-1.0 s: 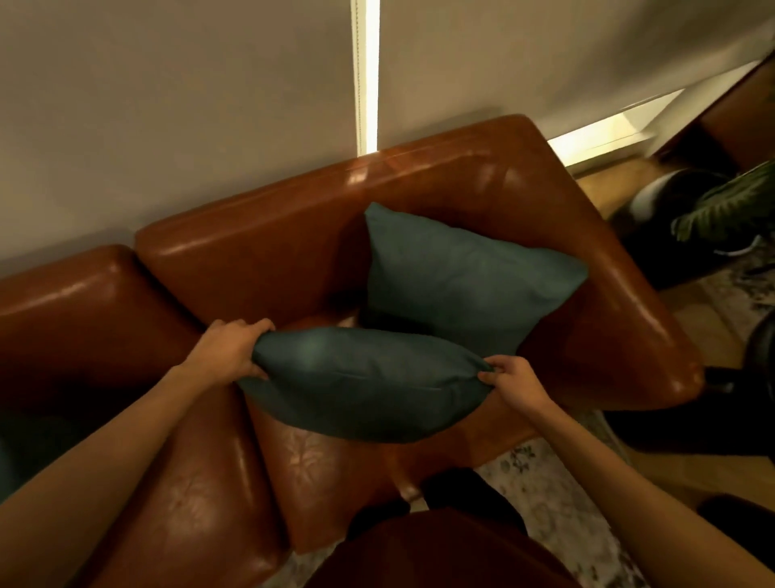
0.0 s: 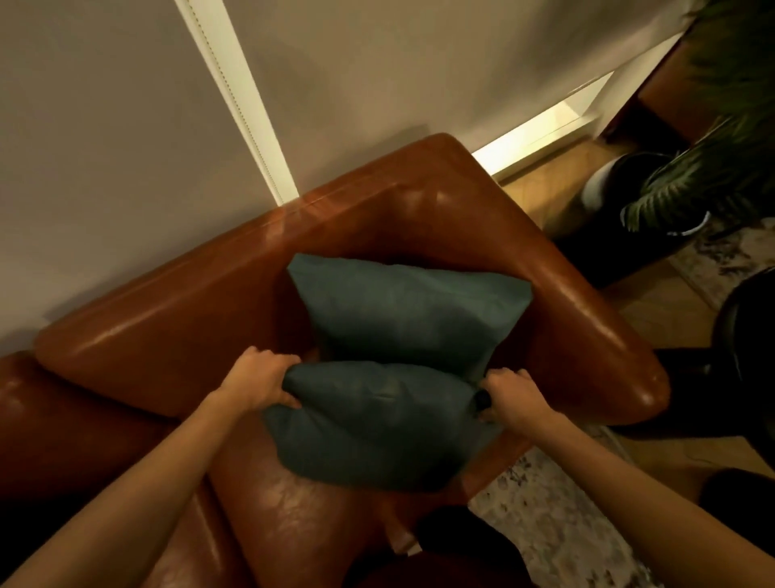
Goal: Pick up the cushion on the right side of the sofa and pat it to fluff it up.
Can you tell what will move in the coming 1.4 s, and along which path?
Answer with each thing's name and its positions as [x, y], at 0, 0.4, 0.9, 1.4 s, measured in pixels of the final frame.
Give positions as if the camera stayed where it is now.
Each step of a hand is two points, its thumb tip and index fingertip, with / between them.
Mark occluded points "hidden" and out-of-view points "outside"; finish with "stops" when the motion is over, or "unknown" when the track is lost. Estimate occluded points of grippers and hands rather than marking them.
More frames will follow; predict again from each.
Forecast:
left hand: [304, 400]/[301, 370] [314, 402]/[310, 368] [299, 398]/[303, 337] [329, 426]/[342, 363]
right hand: [479, 414]/[480, 393] [423, 429]/[419, 369] [409, 433]/[415, 364] [402, 443]/[405, 381]

